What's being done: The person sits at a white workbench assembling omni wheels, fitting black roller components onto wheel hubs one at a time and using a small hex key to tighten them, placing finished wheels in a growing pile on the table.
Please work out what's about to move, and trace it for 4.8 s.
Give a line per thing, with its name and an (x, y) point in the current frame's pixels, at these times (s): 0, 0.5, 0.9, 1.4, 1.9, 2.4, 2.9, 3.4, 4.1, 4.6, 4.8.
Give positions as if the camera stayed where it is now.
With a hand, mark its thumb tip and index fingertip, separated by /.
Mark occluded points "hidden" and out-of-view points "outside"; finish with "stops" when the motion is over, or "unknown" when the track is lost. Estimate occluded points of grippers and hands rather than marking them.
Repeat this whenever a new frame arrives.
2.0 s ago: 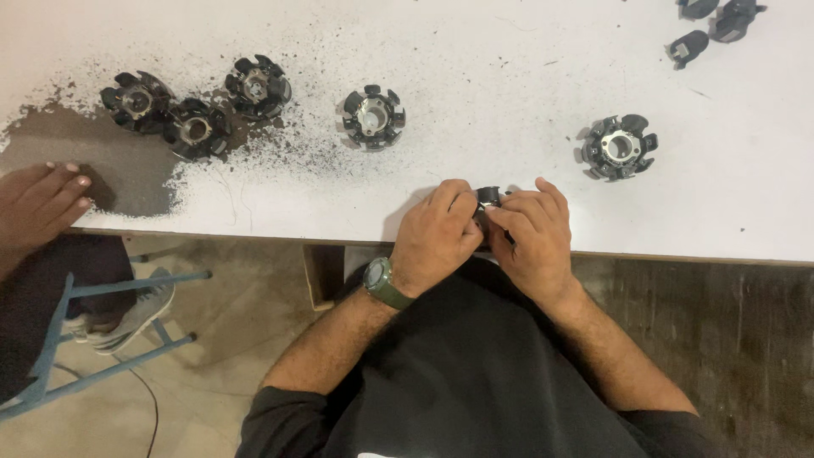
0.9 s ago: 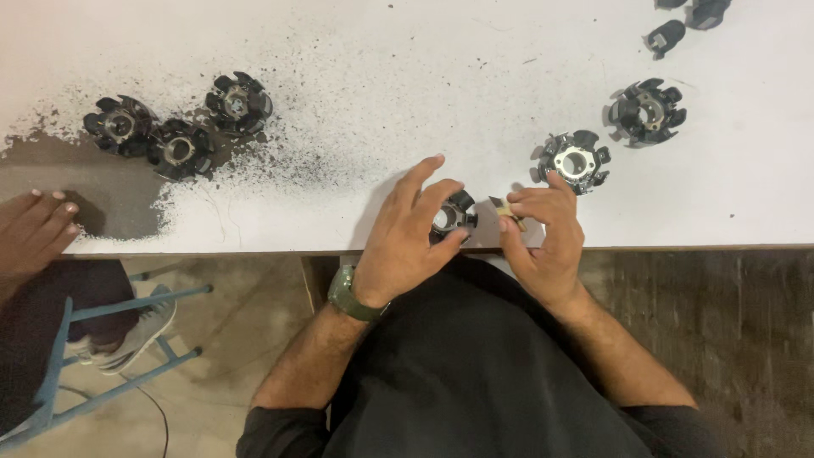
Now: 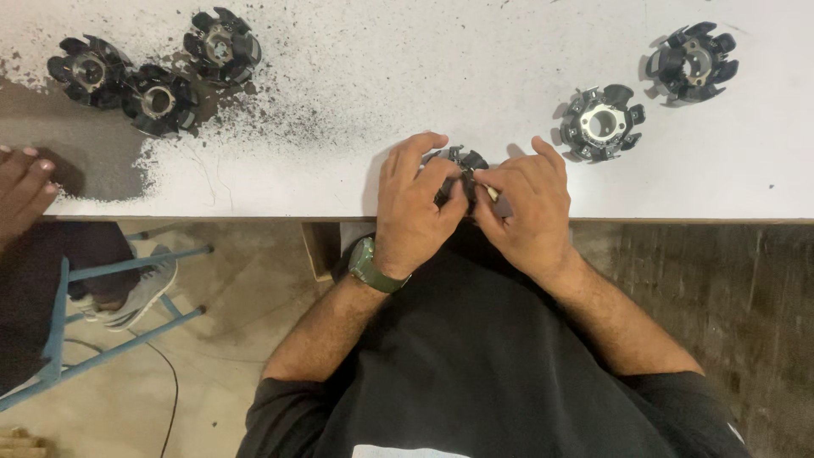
black toothed wheel hub with metal centre: (455, 178) (462, 177) (460, 178) (458, 183) (462, 181) (472, 184) (468, 184) (468, 182) (471, 172) (614, 104) (633, 95)
black toothed wheel hub with metal centre: (221, 46) (221, 46) (221, 46) (221, 46) (221, 46) (221, 46) (221, 46) (221, 46) (221, 46) (238, 38) (331, 76)
small metal tool with cream handle: (490, 192) (492, 184) (487, 184) (507, 175) (501, 177) (500, 172) (490, 188) (485, 189) (491, 184) (640, 97) (662, 89)
left hand: (457, 186)/(455, 174) (463, 175)/(455, 171) (461, 179)/(453, 175) (446, 180)/(435, 165) (453, 171)/(453, 149) (462, 177)/(465, 163) (446, 177)/(453, 161) (449, 181)/(449, 171) (455, 180)/(452, 169) (274, 78)/outside (352, 114)/(311, 54)
right hand: (481, 188)/(482, 176) (484, 185)/(483, 169) (482, 185)/(482, 172) (496, 176)/(504, 163) (488, 175)/(497, 163) (485, 174)/(493, 161) (476, 189)/(481, 174) (473, 185)/(477, 174) (483, 178)/(483, 171) (629, 97)/(643, 92) (653, 90)/(669, 86)

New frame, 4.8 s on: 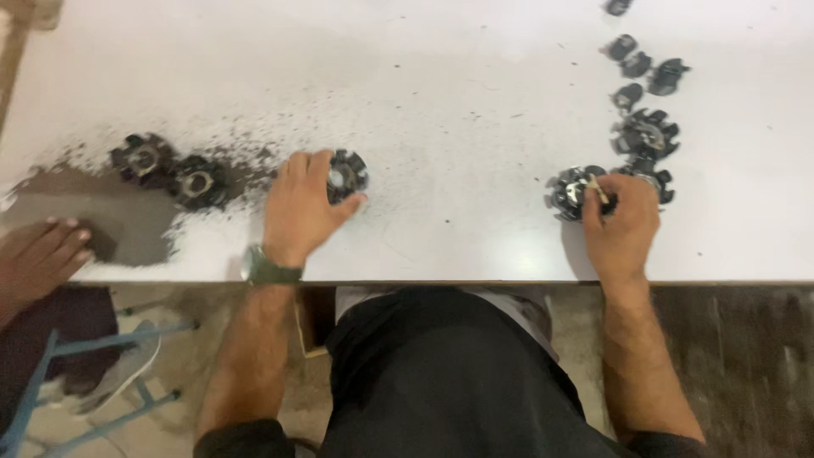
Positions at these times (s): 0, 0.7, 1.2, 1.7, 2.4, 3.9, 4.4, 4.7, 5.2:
black toothed wheel hub with metal centre: (576, 193) (596, 199) stops
black toothed wheel hub with metal centre: (341, 176) (469, 255) (471, 249) (468, 252) (469, 252) (475, 258) (474, 254) (474, 255) (473, 264)
small metal tool with cream handle: (596, 190) (502, 252) (496, 242) (494, 260) (495, 258) (500, 262) (498, 263) (495, 265) (509, 256)
left hand: (356, 205)/(326, 160) (480, 259)/(461, 241) (467, 257)/(462, 237) (464, 254)/(462, 241) (473, 255)/(468, 245) (476, 255)/(469, 251) (470, 254)/(466, 247) (468, 257)/(462, 252) (464, 252)/(471, 224)
right hand: (590, 191)/(601, 188) (495, 251)/(502, 239) (486, 246)/(496, 234) (485, 260)/(493, 247) (487, 257)/(490, 247) (491, 263)/(494, 251) (487, 261)/(491, 252) (485, 261)/(486, 252) (498, 253)/(505, 246)

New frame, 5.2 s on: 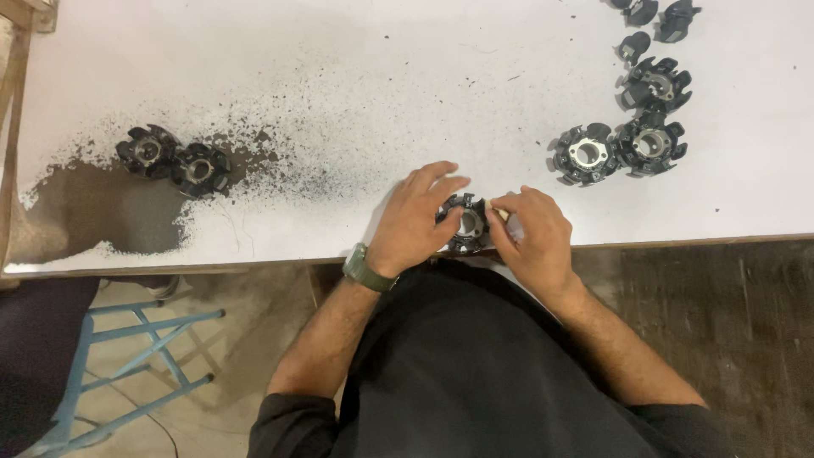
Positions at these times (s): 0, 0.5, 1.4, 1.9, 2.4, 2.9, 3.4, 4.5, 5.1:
black toothed wheel hub with metal centre: (464, 224) (486, 211) (467, 214) (464, 205) (524, 173) (547, 153) (567, 138) stops
black toothed wheel hub with metal centre: (201, 170) (201, 170) (201, 170) (201, 170) (249, 162) (430, 184) (454, 206) (461, 207) (462, 208)
small metal tool with cream handle: (501, 214) (501, 209) (493, 226) (511, 199) (570, 162) (594, 141) (497, 195) (484, 210) (484, 213)
left hand: (456, 213)/(462, 184) (457, 220)/(462, 211) (460, 223)/(461, 212) (446, 220)/(441, 203) (269, 192)/(179, 162) (436, 215)/(413, 143) (454, 241)/(468, 213) (465, 216)/(460, 208) (458, 209)/(454, 205)
right hand: (491, 212)/(496, 203) (488, 208)/(494, 200) (484, 225)/(488, 216) (504, 195)/(507, 190) (566, 166)/(573, 165) (589, 147)/(600, 142) (495, 198)/(503, 186) (478, 212)/(478, 200) (477, 214)/(477, 202)

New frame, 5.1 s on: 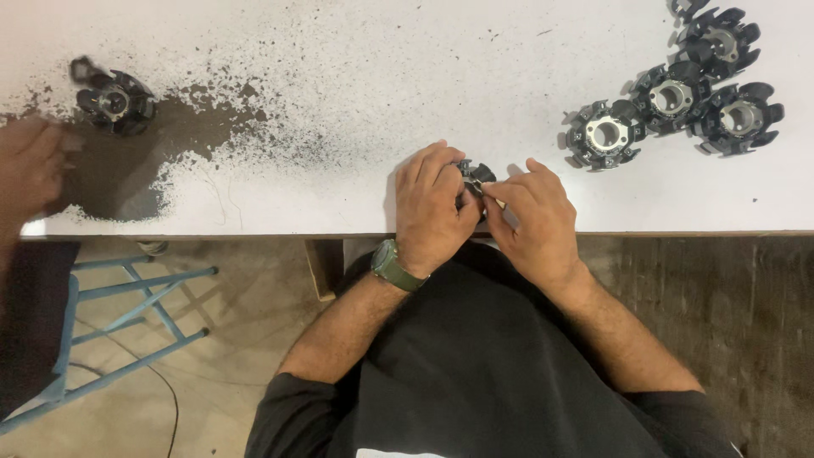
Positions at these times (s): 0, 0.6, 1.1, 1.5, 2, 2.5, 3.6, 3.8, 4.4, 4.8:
black toothed wheel hub with metal centre: (469, 190) (465, 198) (468, 203) (469, 203) (469, 203) (475, 209) (542, 159) (566, 137) (588, 126) (588, 126)
black toothed wheel hub with metal centre: (114, 102) (114, 102) (114, 102) (114, 102) (114, 102) (114, 102) (412, 50) (429, 109) (475, 189) (476, 186)
small metal tool with cream handle: (495, 198) (507, 193) (506, 197) (503, 197) (496, 205) (493, 210) (560, 152) (586, 130) (519, 187) (513, 199)
left hand: (464, 190)/(460, 186) (454, 185)/(454, 174) (452, 197)/(450, 188) (462, 187)/(458, 178) (450, 196)/(451, 179) (458, 213)/(455, 198) (428, 102)/outside (440, 160)/(409, 49) (473, 225)/(485, 171) (482, 192)/(475, 176)
right hand: (487, 198)/(488, 186) (497, 194)/(503, 184) (496, 195)/(500, 187) (492, 198)/(501, 184) (485, 206)/(487, 192) (478, 206)/(483, 197) (551, 154)/(556, 145) (575, 129)/(582, 121) (512, 191)/(521, 177) (501, 197)/(507, 183)

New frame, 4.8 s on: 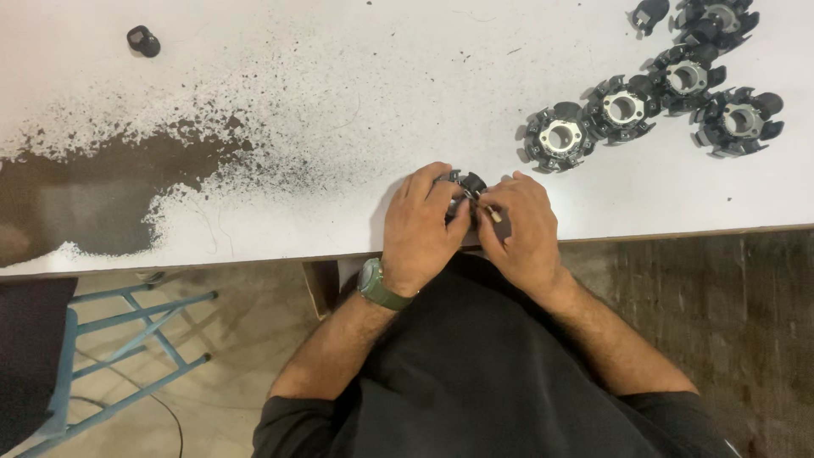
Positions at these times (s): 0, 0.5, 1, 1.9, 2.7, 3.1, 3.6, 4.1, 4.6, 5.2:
black toothed wheel hub with metal centre: (460, 200) (460, 201) (466, 202) (462, 211) (466, 220) (465, 218) (463, 219) (471, 219) (470, 224) (469, 228)
left hand: (464, 207)/(456, 192) (458, 204)/(456, 193) (467, 204)/(462, 197) (456, 206)/(448, 186) (452, 205)/(451, 192) (450, 207)/(449, 191) (447, 212)/(446, 194) (456, 215)/(455, 202) (456, 216)/(455, 203) (455, 223)/(456, 210)
right hand: (481, 210)/(485, 198) (483, 212)/(484, 196) (486, 206)/(487, 196) (492, 207)/(498, 194) (480, 220)/(482, 206) (480, 217)/(484, 206) (479, 216)/(480, 207) (486, 220)/(489, 210) (487, 220)/(494, 209) (478, 227)/(487, 213)

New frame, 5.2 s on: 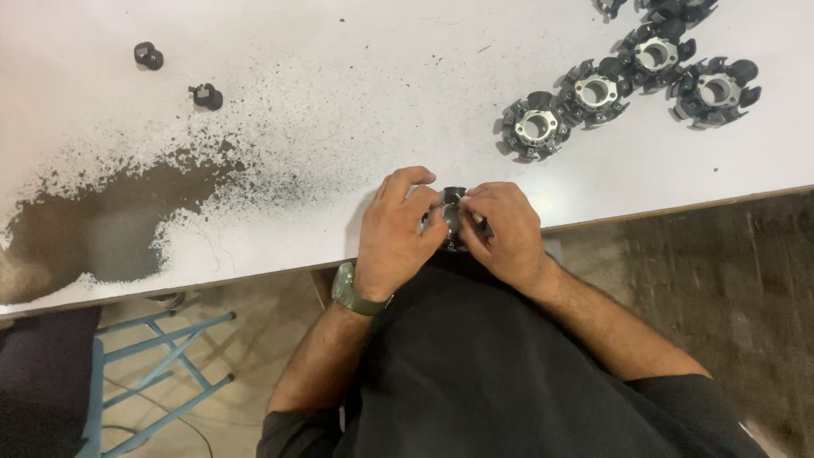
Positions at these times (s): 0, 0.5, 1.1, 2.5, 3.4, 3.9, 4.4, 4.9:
black toothed wheel hub with metal centre: (716, 90) (716, 90) (716, 90) (723, 76) (686, 36) outside (602, 146) outside
black toothed wheel hub with metal centre: (655, 53) (655, 53) (655, 53) (655, 53) (667, 53) outside (585, 155) outside
black toothed wheel hub with metal centre: (449, 219) (455, 219) (447, 217) (473, 182) (629, 54) (593, 88) (491, 179) outside
black toothed wheel hub with metal centre: (682, 5) (682, 5) (682, 5) (682, 5) (682, 5) outside (560, 172) outside
small metal tool with cream handle: (477, 218) (473, 219) (474, 222) (471, 101) stops
left hand: (437, 215)/(436, 203) (445, 205)/(441, 197) (433, 210)/(431, 197) (501, 220)/(486, 141) (635, 108)/(662, 6) (596, 135)/(619, 49) (477, 226)/(478, 155) (813, 86)/outside
right hand: (462, 218)/(466, 202) (462, 216)/(470, 199) (460, 222)/(464, 209) (679, 92)/(730, 66) (658, 83)/(689, 37) outside (564, 192)/(593, 156) outside

